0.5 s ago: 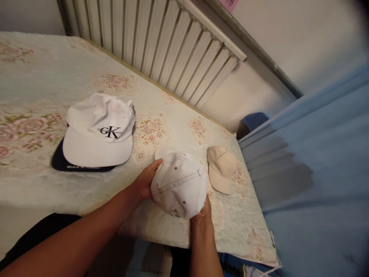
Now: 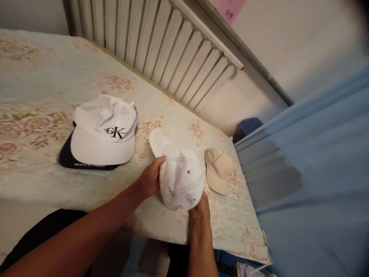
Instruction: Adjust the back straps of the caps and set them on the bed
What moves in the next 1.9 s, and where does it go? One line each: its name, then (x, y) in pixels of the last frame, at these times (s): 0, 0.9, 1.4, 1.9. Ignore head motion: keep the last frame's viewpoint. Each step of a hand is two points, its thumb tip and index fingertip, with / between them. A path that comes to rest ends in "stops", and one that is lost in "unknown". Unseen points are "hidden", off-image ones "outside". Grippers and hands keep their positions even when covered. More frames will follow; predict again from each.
white cap with navy polo logo: (179, 176) (194, 206) (211, 221) (218, 227)
right hand: (194, 186)/(192, 183) (222, 213)/(222, 190) (263, 225)/(250, 220) (282, 249)/(270, 250)

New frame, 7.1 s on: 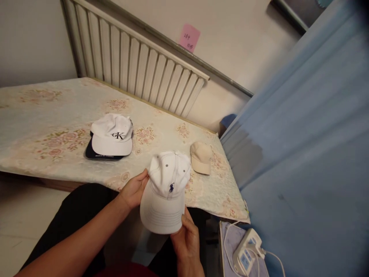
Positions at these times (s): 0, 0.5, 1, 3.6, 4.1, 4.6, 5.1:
white cap with navy polo logo: (167, 189) (170, 195) (169, 198) (165, 176) (180, 143) (179, 140) (181, 143)
left hand: (151, 171)/(161, 172) (156, 182)/(165, 185) (151, 178)/(160, 175) (155, 168)/(157, 170) (147, 170)/(147, 167) stops
right hand: (183, 215)/(181, 199) (191, 204)/(186, 193) (186, 210)/(185, 194) (182, 192)/(179, 187) (187, 155)/(186, 152) (185, 151)/(185, 150) (186, 155)/(187, 155)

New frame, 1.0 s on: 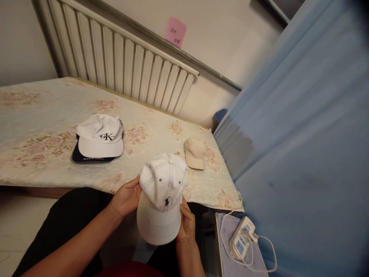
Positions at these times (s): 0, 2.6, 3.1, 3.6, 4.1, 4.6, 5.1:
white cap with navy polo logo: (162, 195) (157, 174) (172, 141) (172, 138) (174, 141) (174, 143) (176, 145)
left hand: (143, 177)/(152, 173) (147, 168)/(149, 169) (140, 170)/(140, 167) stops
right hand: (180, 206)/(179, 190) (175, 189)/(172, 184) (180, 152)/(179, 149) (178, 149)/(179, 148) (180, 153)/(180, 152) (180, 156)/(180, 157) (181, 158)/(180, 159)

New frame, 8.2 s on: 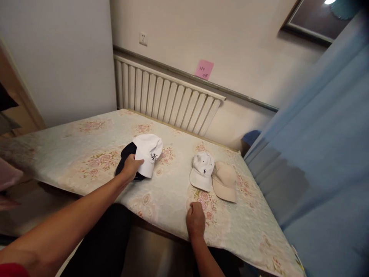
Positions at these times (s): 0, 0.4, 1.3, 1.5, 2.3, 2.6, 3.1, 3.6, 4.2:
white cap with CK logo: (148, 153) (167, 164) (173, 178) (172, 179) (173, 178) (175, 178) (186, 174) (184, 189) (179, 203)
left hand: (144, 160)/(140, 157) (163, 173)/(160, 169) (170, 179)/(175, 177) (168, 176)/(175, 176) (170, 175)/(177, 175) (172, 175)/(178, 174) (170, 174)/(177, 171) (169, 171)/(174, 168) (170, 174)/(174, 175)
right hand: (194, 208)/(190, 207) (194, 209)/(190, 207) (194, 207)/(191, 204) (194, 207)/(191, 204) (191, 206)/(193, 201) (190, 205)/(195, 197) (193, 193)/(193, 189) (193, 218)/(191, 204) (188, 233)/(190, 220)

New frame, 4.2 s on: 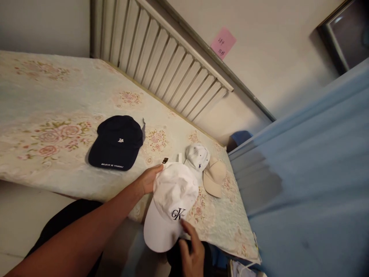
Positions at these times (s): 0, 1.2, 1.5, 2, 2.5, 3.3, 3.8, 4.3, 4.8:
white cap with CK logo: (172, 202) (166, 221) (162, 235) outside outside outside outside outside outside
left hand: (166, 167)/(170, 169) (173, 187)/(175, 185) (170, 197)/(171, 195) (186, 234)/(183, 230) (200, 275)/(201, 266) outside outside/(188, 259) outside/(188, 268) outside/(188, 267)
right hand: (182, 236)/(184, 221) (198, 208)/(198, 207) (198, 215)/(194, 217) (205, 245)/(201, 245) outside/(195, 264) outside (215, 274)/outside outside outside

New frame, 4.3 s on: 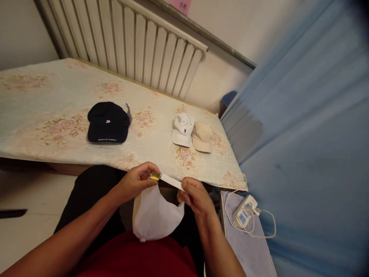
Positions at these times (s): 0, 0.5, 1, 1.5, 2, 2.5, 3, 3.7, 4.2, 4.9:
left hand: (159, 181)/(158, 175) (158, 183)/(158, 175) (159, 184)/(159, 176) (159, 183)/(159, 176) (160, 183)/(159, 177) (162, 184)/(161, 177) (162, 183)/(161, 177) (167, 187)/(165, 181) (163, 182)/(165, 182) (157, 184)/(157, 182)
right hand: (182, 182)/(185, 194) (180, 183)/(183, 194) (177, 183)/(180, 194) (178, 187)/(176, 190) (177, 186)/(175, 190) (179, 185)/(178, 190) (177, 183)/(177, 189) (168, 181)/(169, 188) (167, 182)/(169, 189) (178, 187)/(178, 190)

